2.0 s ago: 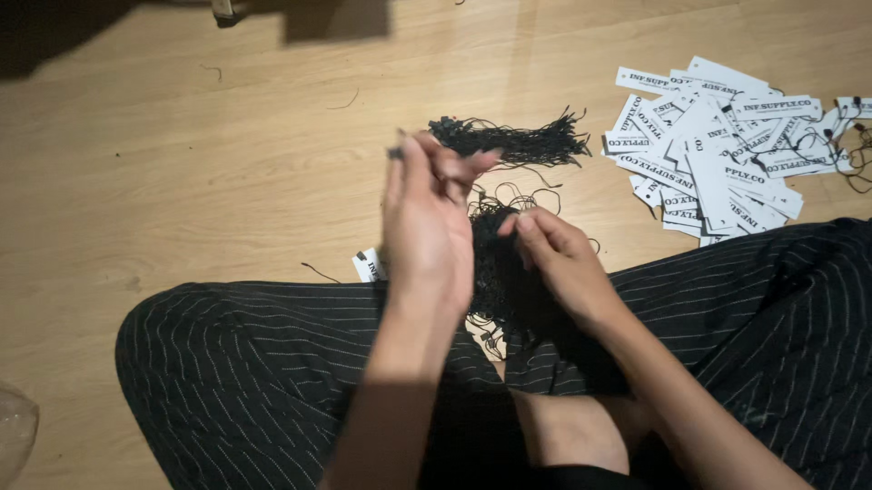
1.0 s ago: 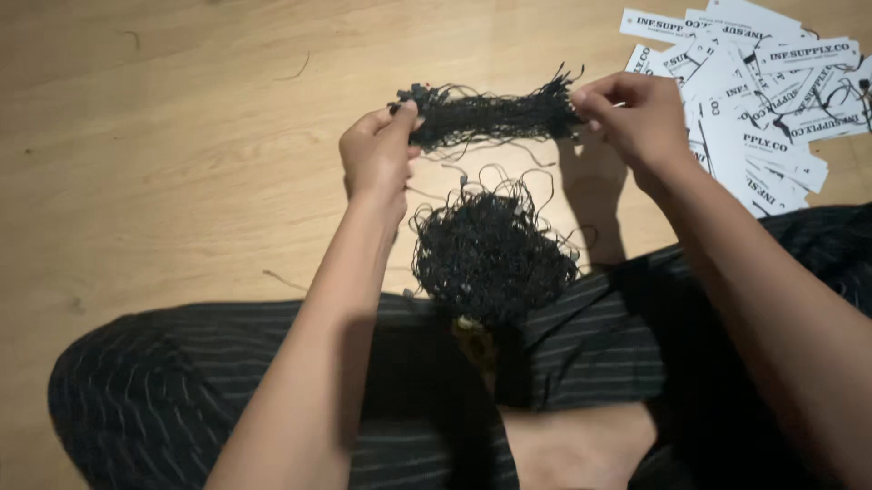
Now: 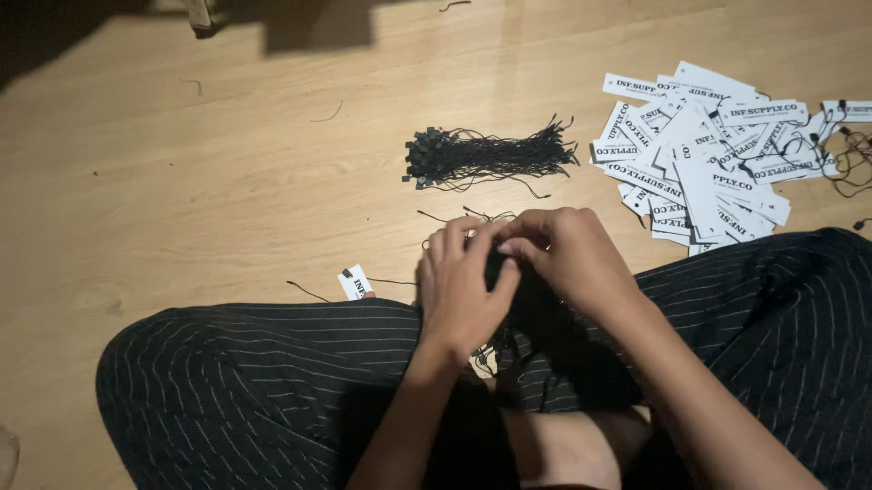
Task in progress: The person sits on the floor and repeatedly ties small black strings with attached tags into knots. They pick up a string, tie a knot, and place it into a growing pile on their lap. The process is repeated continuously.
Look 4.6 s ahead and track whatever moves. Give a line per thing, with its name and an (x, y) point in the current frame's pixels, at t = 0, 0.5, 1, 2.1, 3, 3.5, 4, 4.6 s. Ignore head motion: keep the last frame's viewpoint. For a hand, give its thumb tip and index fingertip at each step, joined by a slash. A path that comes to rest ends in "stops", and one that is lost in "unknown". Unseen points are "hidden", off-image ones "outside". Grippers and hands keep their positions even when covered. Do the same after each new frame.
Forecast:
tangled clump of black strings: (501, 279) (508, 294) (505, 293) (503, 298) (502, 302) (486, 305) (484, 319) (484, 319)
black tag string with plastic clasp: hidden (499, 248) (502, 241) (506, 235) (506, 231) (484, 243) (506, 223) (442, 228)
left hand: (509, 266)/(502, 229) (503, 251)/(505, 255) (497, 236)/(500, 243) (499, 231)/(511, 224) (507, 251)/(510, 243) (478, 216)/(483, 236) (482, 227)/(505, 231) (384, 200)/(416, 191)
right hand: (505, 245)/(497, 238) (508, 251)/(503, 236) (507, 261)/(509, 228) (506, 242)/(509, 217) (506, 232)/(511, 217) (483, 257)/(482, 256) (524, 205)/(520, 222) (502, 242)/(496, 257)

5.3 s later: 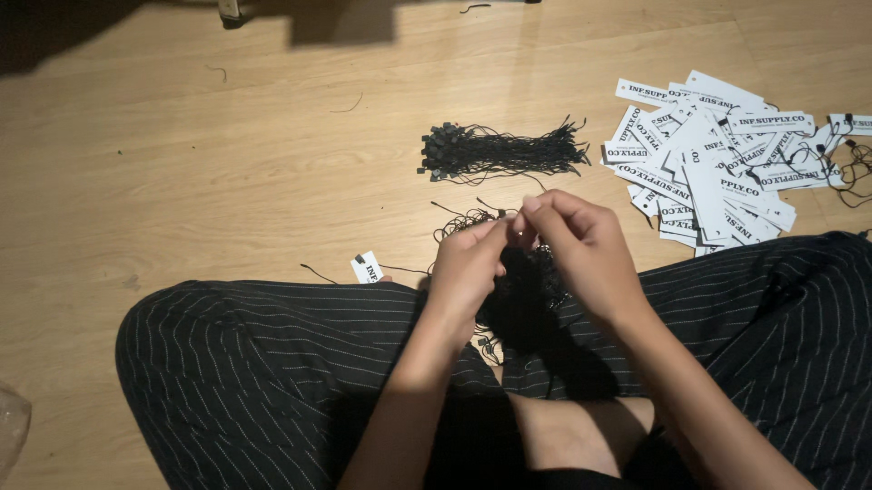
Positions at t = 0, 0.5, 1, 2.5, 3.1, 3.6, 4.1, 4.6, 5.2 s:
tangled clump of black strings: (515, 283) (515, 283) (515, 283) (515, 283) (537, 255) (529, 295) (535, 290) (535, 298) (537, 285)
black tag string with plastic clasp: (518, 218) (499, 231) (494, 229) (503, 151) hidden hidden hidden hidden hidden
black tag string with plastic clasp: hidden hidden hidden hidden hidden (513, 220) (518, 220) (524, 216) (529, 209)
left hand: (513, 217)/(525, 229) (504, 228)/(521, 251) (511, 202)/(528, 228) (446, 152)/(426, 156) (500, 223)/(496, 224) (511, 233)/(512, 216) (515, 230)/(513, 212) (525, 227)/(523, 239) (509, 218)/(511, 217)
right hand: (522, 199)/(508, 225) (493, 241)/(502, 275) (483, 238)/(512, 276) (556, 147)/(564, 146) (512, 236)/(509, 234) (516, 224)/(515, 215) (526, 225)/(526, 214) (523, 210)/(524, 206) (544, 196)/(550, 184)

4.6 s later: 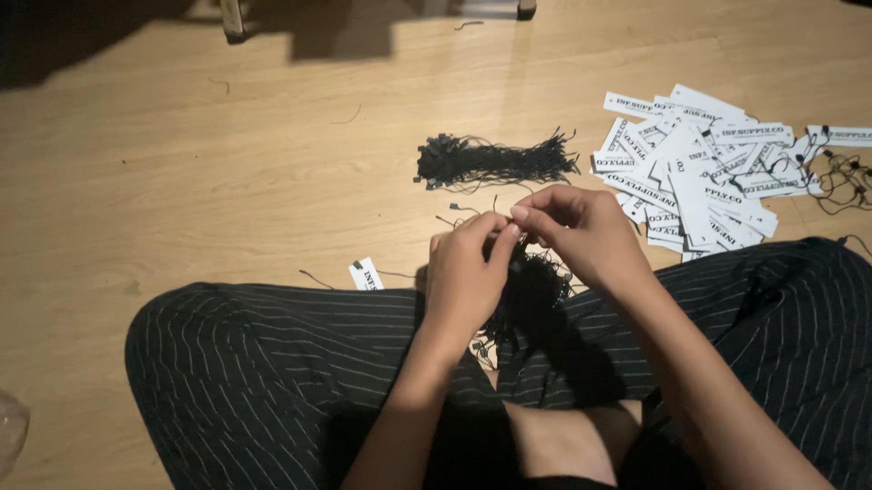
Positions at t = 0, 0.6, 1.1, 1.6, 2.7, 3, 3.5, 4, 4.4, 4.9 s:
black tag string with plastic clasp: (515, 222) (520, 215) (521, 195) (486, 217) (507, 216) (507, 204) (535, 192) (505, 176) (521, 166) (442, 185)
left hand: (516, 232)/(514, 244) (501, 224)/(503, 223) (516, 202)/(538, 226) (459, 184)/(485, 185) (494, 215)/(506, 213) (495, 197)/(509, 188) (521, 199)/(542, 217) (473, 184)/(491, 177) (505, 177)/(531, 201) (367, 149)/(383, 134)
right hand: (515, 216)/(516, 213) (534, 203)/(540, 192) (529, 190)/(523, 175) (500, 263)/(500, 237) (518, 216)/(513, 211) (515, 212)/(516, 199) (545, 172)/(539, 167) (527, 168)/(529, 163) (537, 147)/(522, 144) (516, 200)/(511, 220)

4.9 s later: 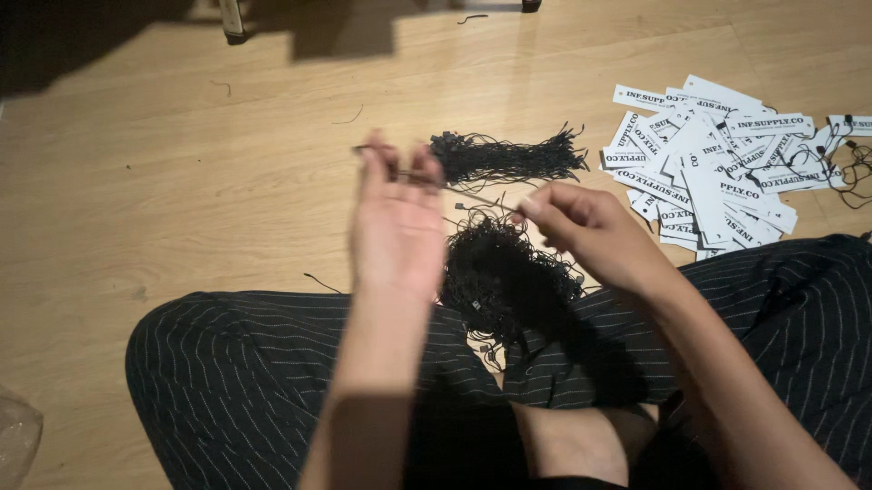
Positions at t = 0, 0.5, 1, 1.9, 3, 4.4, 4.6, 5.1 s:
black tag string with plastic clasp: (447, 189) (495, 153) (503, 147) hidden hidden hidden hidden hidden
black tag string with plastic clasp: hidden hidden hidden hidden hidden (507, 212) (509, 213) (538, 195)
left hand: (370, 154)/(385, 138) (505, 137)/(505, 135) (441, 137)/(436, 145) (508, 257)/(491, 239) (494, 269)/(501, 246) (516, 228)/(531, 237) (518, 221)/(524, 233) (496, 241)/(507, 252)
right hand: (523, 204)/(518, 224) (487, 177)/(495, 138) (573, 146)/(572, 160) (513, 246)/(514, 237) (520, 267)/(509, 250) (510, 209)/(504, 192) (510, 222)/(506, 202) (608, 122)/(593, 110)

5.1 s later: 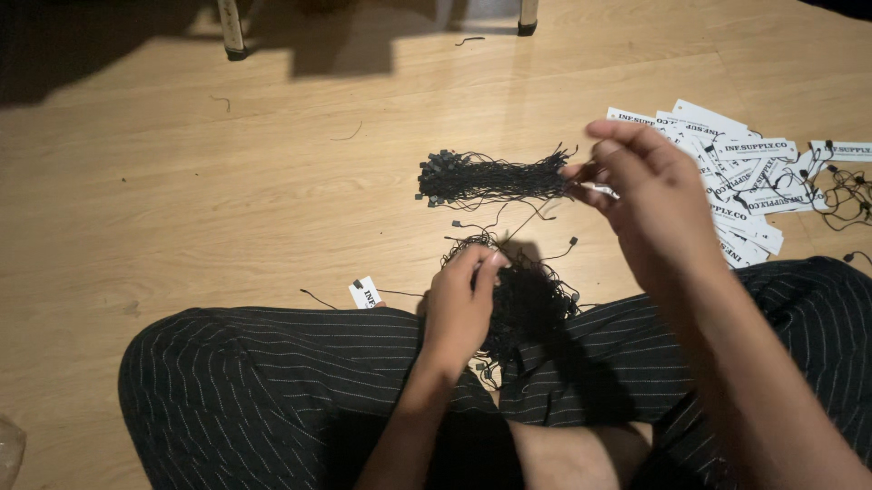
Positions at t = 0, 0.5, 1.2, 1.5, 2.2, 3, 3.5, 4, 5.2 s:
black tag string with plastic clasp: (534, 214) (513, 214) (486, 204) (505, 221) (503, 219) (466, 209) (444, 221) (478, 214) (503, 168)
left hand: (493, 257)/(503, 268) (513, 226)/(519, 206) (434, 212)/(459, 230) (507, 227)/(518, 241) (515, 213)/(520, 222) (421, 201)/(445, 199) (348, 192)/(370, 191) (456, 181)/(489, 198) (440, 165)/(427, 170)
right hand: (601, 145)/(588, 134) (515, 210)/(502, 205) (539, 213)/(539, 213) (511, 214)/(508, 209) (508, 231)/(511, 218) (513, 229)/(515, 226) (536, 255)/(534, 256) (474, 235)/(477, 217) (573, 168)/(576, 163)

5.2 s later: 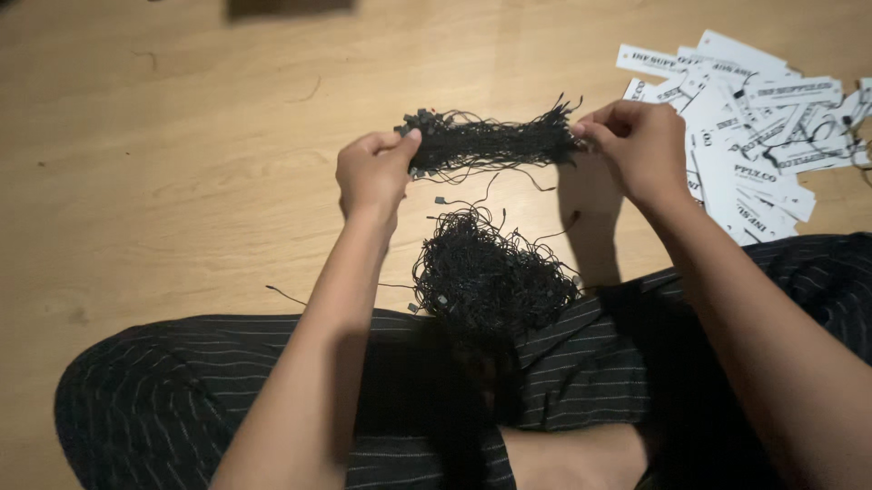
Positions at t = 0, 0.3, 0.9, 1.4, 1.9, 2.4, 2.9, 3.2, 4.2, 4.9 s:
tangled clump of black strings: (490, 275) (490, 275) (496, 300) (504, 307) (509, 320) (505, 319) (505, 313) (497, 324) (497, 334) (497, 334)
black tag string with plastic clasp: hidden hidden hidden hidden (515, 243) (546, 208) (651, 254) (574, 218) (719, 172) (710, 173)
left hand: (417, 136)/(402, 139) (423, 128)/(404, 130) (476, 265)/(473, 251) (502, 286)/(492, 242) (499, 264)/(491, 274) (479, 251)/(478, 270) (496, 261)/(482, 235) (545, 275)/(552, 268) (497, 288)/(472, 236) (457, 244)/(474, 294)
right hand: (578, 132)/(582, 125) (555, 129)/(569, 99) (496, 277)/(490, 263) (518, 262)/(507, 251) (522, 203)/(519, 206) (638, 131)/(627, 146) (795, 71)/(719, 108) (676, 92)/(612, 141) outside/(799, 79) outside/(801, 100)

